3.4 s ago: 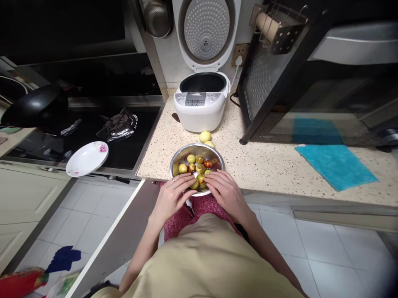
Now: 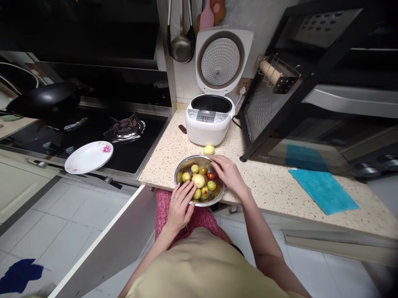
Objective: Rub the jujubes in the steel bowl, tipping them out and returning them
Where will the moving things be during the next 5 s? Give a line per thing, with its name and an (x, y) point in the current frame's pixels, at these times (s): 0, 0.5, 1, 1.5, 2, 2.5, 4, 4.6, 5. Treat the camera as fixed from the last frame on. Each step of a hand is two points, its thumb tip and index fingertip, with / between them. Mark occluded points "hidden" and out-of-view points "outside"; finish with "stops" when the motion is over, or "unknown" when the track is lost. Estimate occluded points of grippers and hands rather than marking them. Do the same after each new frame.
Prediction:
steel bowl: (200, 180) (201, 180) (201, 180) (200, 180) (199, 180) (200, 181) (215, 176) (233, 163) (234, 160)
large pale yellow fruit: (198, 180) (198, 180) (198, 180) (198, 180) (198, 180) (198, 180) (209, 176) (213, 168) (209, 169)
large pale yellow fruit: (209, 150) (212, 152) (217, 157) (223, 155) (206, 171) (206, 170) (215, 165) (215, 158) (212, 159)
left hand: (191, 201)/(198, 187) (189, 202)/(199, 194) (189, 202)/(199, 194) (190, 202)/(200, 193) (190, 202)/(199, 193) (187, 202)/(195, 193) (215, 184)/(211, 160) (223, 169)/(214, 152) (221, 167)/(211, 152)
right hand: (213, 164)/(205, 158) (220, 156)/(211, 151) (217, 161)/(214, 154) (221, 161)/(219, 151) (208, 176)/(202, 164) (215, 171)/(210, 162) (231, 178)/(237, 189) (247, 157)/(252, 166) (248, 151)/(254, 160)

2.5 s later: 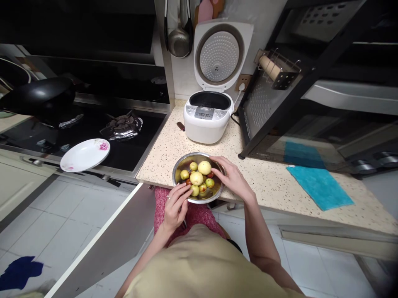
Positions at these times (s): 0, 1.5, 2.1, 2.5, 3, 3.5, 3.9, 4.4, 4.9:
steel bowl: (198, 178) (213, 173) (231, 160) (232, 157) (236, 155) (239, 154) (243, 155) (246, 157) (251, 165)
large pale yellow fruit: (197, 178) (207, 173) (211, 165) (208, 166) (210, 169) stops
large pale yellow fruit: (204, 167) (213, 162) (213, 156) stops
left hand: (185, 199)/(193, 191) (213, 181)/(209, 157) (221, 166)/(212, 149) (219, 164)/(209, 149) (224, 171)/(212, 149) (224, 172)/(215, 151) (225, 176)/(217, 153) (224, 176)/(218, 155) (222, 177)/(215, 154)
right hand: (213, 169)/(208, 159) (229, 175)/(235, 186) (245, 154)/(251, 163) (247, 148)/(252, 157) (248, 145)/(253, 153) (249, 144)/(254, 151) (250, 143)/(254, 150) (254, 146)/(258, 153) (265, 158)/(271, 165)

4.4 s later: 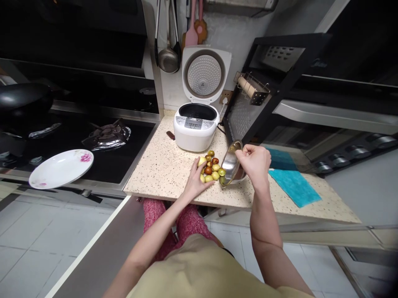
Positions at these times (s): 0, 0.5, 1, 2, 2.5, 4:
steel bowl: (233, 163) (238, 170) (239, 165) (164, 186) (172, 189) (178, 189)
yellow-green jujube: (215, 175) (215, 175) (213, 178) (210, 182) (209, 179) (184, 180)
left hand: (214, 183)/(208, 162) (212, 184)/(205, 161) (209, 192)/(196, 166) (152, 196)/(135, 178) (157, 198)/(146, 179) (175, 222)/(174, 196)
right hand: (239, 153)/(243, 159) (249, 163)/(254, 169) (261, 166)/(271, 182) (211, 182)/(208, 178) (209, 182)/(205, 174) (217, 178)/(212, 173)

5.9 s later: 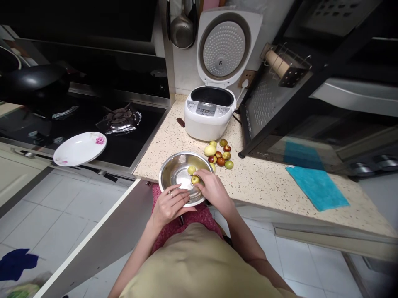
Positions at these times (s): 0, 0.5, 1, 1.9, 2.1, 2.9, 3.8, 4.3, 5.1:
green jujube: (229, 165) (228, 164) (229, 166) (181, 169) (181, 170) (184, 169) stops
red-brown jujube: (221, 161) (221, 161) (221, 161) (221, 161) (221, 161) (219, 161) (223, 167) (182, 181) (182, 176)
left hand: (196, 208)/(193, 200) (194, 204)/(194, 200) (197, 209)/(194, 200) (181, 197)/(186, 193) (181, 197)/(186, 194) (180, 196)/(187, 193) (180, 195)/(187, 193) (176, 196)/(185, 193) (175, 198)/(185, 194)
right hand: (198, 182)/(191, 177) (232, 165)/(228, 159) (228, 168)/(228, 163) (186, 171)/(177, 169) (186, 172)/(177, 170) (225, 169)/(218, 158) (221, 169)/(221, 163) (187, 183)/(177, 182) (209, 168)/(202, 166)

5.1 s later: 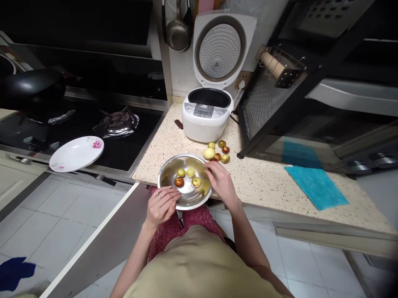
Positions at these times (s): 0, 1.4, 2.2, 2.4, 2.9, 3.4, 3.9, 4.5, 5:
yellow jujube: (225, 158) (223, 165) (189, 180) (188, 180) (190, 188) (192, 183) (191, 180) stops
red and yellow jujube: hidden hidden (223, 160) (223, 160) (222, 159) (224, 161) (222, 167) (194, 187) (195, 187)
left hand: (174, 202)/(184, 198) (194, 209)/(191, 199) (191, 209)/(190, 198) (191, 209)/(189, 198) (190, 208)/(189, 198) (194, 207)/(197, 191) (199, 207)/(198, 187) stops
right hand: (207, 171)/(200, 168) (220, 169)/(220, 160) (192, 183)/(186, 181) (192, 183)/(185, 181) (223, 163)/(218, 158) (223, 165)/(220, 162) (220, 171)/(219, 165) (199, 188)/(189, 189) (223, 167)/(218, 167)

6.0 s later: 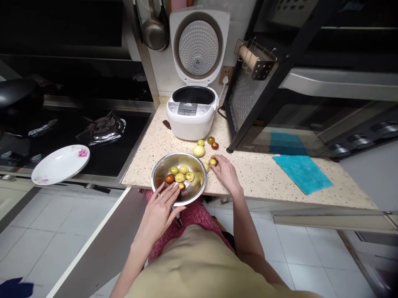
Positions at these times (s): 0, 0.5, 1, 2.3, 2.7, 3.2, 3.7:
dark red and yellow jujube: (212, 161) (197, 171) (181, 184) stops
left hand: (184, 206)/(184, 188) (180, 198)/(185, 182) (176, 194)/(183, 181) (172, 189)/(177, 184) (190, 162)/(194, 157) (214, 147)/(218, 148) (215, 149)/(220, 147)
right hand: (212, 164)/(210, 161) (197, 176)/(196, 170) (179, 188)/(174, 183) (190, 190)/(185, 190) (193, 194)/(188, 195) (193, 197)/(189, 198) (194, 197)/(190, 198)

